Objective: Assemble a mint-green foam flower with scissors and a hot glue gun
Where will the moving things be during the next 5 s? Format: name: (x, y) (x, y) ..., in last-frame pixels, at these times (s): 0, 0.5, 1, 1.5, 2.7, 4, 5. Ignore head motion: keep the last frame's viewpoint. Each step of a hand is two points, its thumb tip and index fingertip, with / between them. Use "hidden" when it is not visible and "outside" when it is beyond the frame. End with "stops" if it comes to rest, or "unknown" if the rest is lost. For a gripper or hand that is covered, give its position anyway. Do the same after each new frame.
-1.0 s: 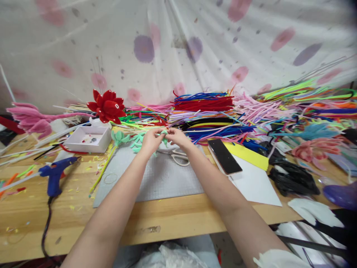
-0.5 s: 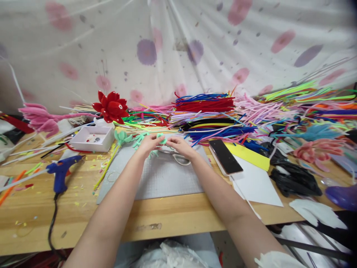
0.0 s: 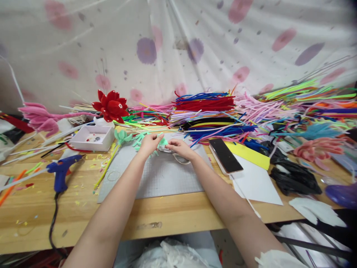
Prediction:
mint-green petal: (163, 143) (161, 140) (164, 139) (165, 141) (164, 135) hidden (160, 138)
mint-green petal: hidden hidden hidden hidden hidden (160, 139) (168, 136)
left hand: (165, 136)/(157, 144) (162, 129)/(163, 134) (168, 134)/(166, 139) (168, 136)/(167, 139) (151, 142)/(151, 146) (155, 137)/(155, 140) (148, 146)/(146, 154)

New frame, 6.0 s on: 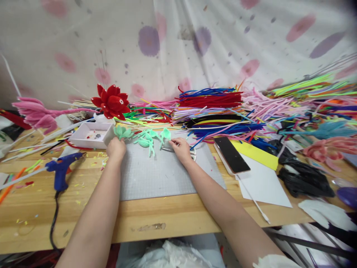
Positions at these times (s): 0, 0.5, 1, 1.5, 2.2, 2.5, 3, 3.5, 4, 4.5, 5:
mint-green flower with yellow stem: (120, 135) (146, 138) (142, 140) (146, 142) (139, 142) (138, 143) stops
mint-green petal: (167, 134) (170, 130) (161, 138) (158, 143) (156, 145) (155, 142) (151, 141) stops
left hand: (124, 139)/(122, 141) (150, 135)/(152, 141) (145, 136)/(148, 144) (158, 141)/(155, 143) (154, 141)/(150, 142) (154, 141)/(155, 140) (149, 139)/(149, 140) (152, 141)/(151, 144) (151, 139)/(151, 142) (145, 136)/(148, 141) (146, 139)/(146, 146)
right hand: (170, 141)/(169, 143) (172, 140)/(171, 141) (165, 144)/(165, 146) (163, 147)/(163, 150) (160, 151)/(160, 153) (160, 151)/(160, 153) (158, 153)/(159, 155) (185, 149)/(185, 151) (185, 138)/(183, 137) (180, 134)/(180, 134) (187, 158)/(185, 154)

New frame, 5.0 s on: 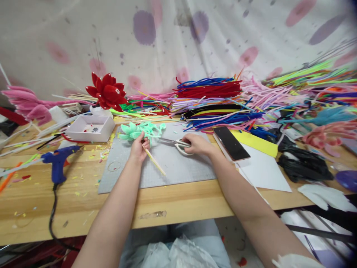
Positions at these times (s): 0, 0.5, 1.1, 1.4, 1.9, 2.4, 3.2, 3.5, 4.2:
left hand: (144, 130)/(144, 137) (150, 132)/(150, 136) stops
right hand: (186, 149)/(183, 145) (175, 142)/(180, 141) (174, 147)/(181, 145) (175, 146)/(182, 145) (175, 146)/(181, 145) (174, 147)/(180, 144) (175, 145)/(181, 145) stops

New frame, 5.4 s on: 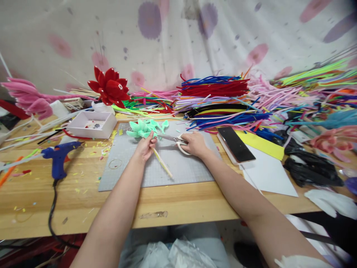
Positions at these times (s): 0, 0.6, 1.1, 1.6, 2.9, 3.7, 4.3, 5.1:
mint-green flower with yellow stem: (141, 132) (141, 132) (141, 132) (141, 132) (140, 132) (140, 131) (133, 134) (132, 134)
white-handled scissors: (177, 140) (178, 139) (177, 141) (177, 139) (177, 140) (178, 140) (183, 137) (185, 135)
mint-green petal: (156, 132) (156, 132) (156, 132) (156, 133) (156, 134) (156, 133) (137, 143) (137, 143)
left hand: (154, 130)/(153, 134) (154, 129)/(153, 135) (155, 130)/(153, 135) (155, 131)/(152, 133) (155, 134)/(153, 135) (155, 132)/(151, 133) (139, 136)/(131, 139) (163, 122)/(162, 116)
right hand: (176, 145)/(183, 143) (176, 145)/(183, 144) (177, 145)/(182, 144) (177, 144)/(183, 143) (178, 143)/(184, 144) (177, 143)/(184, 144) (182, 141)/(188, 141) (183, 138)/(187, 138)

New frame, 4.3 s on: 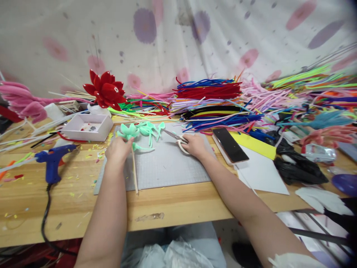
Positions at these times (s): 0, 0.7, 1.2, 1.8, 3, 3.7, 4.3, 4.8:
white-handled scissors: (180, 138) (181, 137) (185, 133) (181, 142) (177, 143) stops
mint-green petal: (161, 127) (161, 127) (161, 115) (155, 139) (152, 139) stops
left hand: (135, 139)/(127, 141) (159, 124)/(158, 119) (165, 121)/(163, 117) (159, 137)/(159, 139) (155, 134)/(155, 138) stops
right hand: (178, 143)/(184, 143) (180, 140)/(184, 140) (183, 135)/(186, 137) (180, 146)/(185, 146) stops

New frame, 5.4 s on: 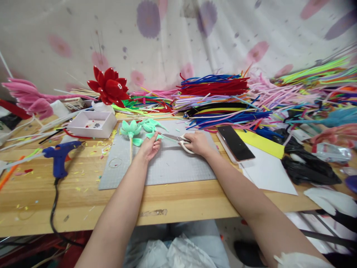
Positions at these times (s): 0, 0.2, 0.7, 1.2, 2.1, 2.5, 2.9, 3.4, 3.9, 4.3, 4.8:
white-handled scissors: (180, 140) (179, 140) (179, 140) (178, 141) (178, 139) (185, 135) (185, 135) (185, 134) (186, 134) stops
mint-green petal: (156, 136) (155, 135) (154, 135) (153, 135) (153, 135) (157, 139) (153, 147) (153, 147) (153, 147) hidden hidden
mint-green petal: hidden hidden hidden hidden hidden hidden (153, 130) (153, 130) (156, 130) (170, 136) (167, 136)
left hand: (159, 131)/(159, 133) (158, 131)/(159, 133) (157, 131)/(158, 133) (157, 130)/(158, 133) (158, 129)/(158, 133) (166, 138)/(163, 141) (150, 137)/(150, 136) (149, 126)/(152, 128) (156, 126)/(158, 123) (170, 139)/(171, 133) (166, 133)/(164, 130)
right hand: (180, 143)/(185, 142) (179, 145)/(184, 144) (178, 146)/(184, 144) (178, 145)/(184, 144) (179, 143)/(185, 143) (183, 138)/(189, 141) (184, 138)/(189, 139) (184, 138)/(188, 139) (185, 137)/(189, 138) (180, 138)/(184, 135) (177, 139)/(183, 136)

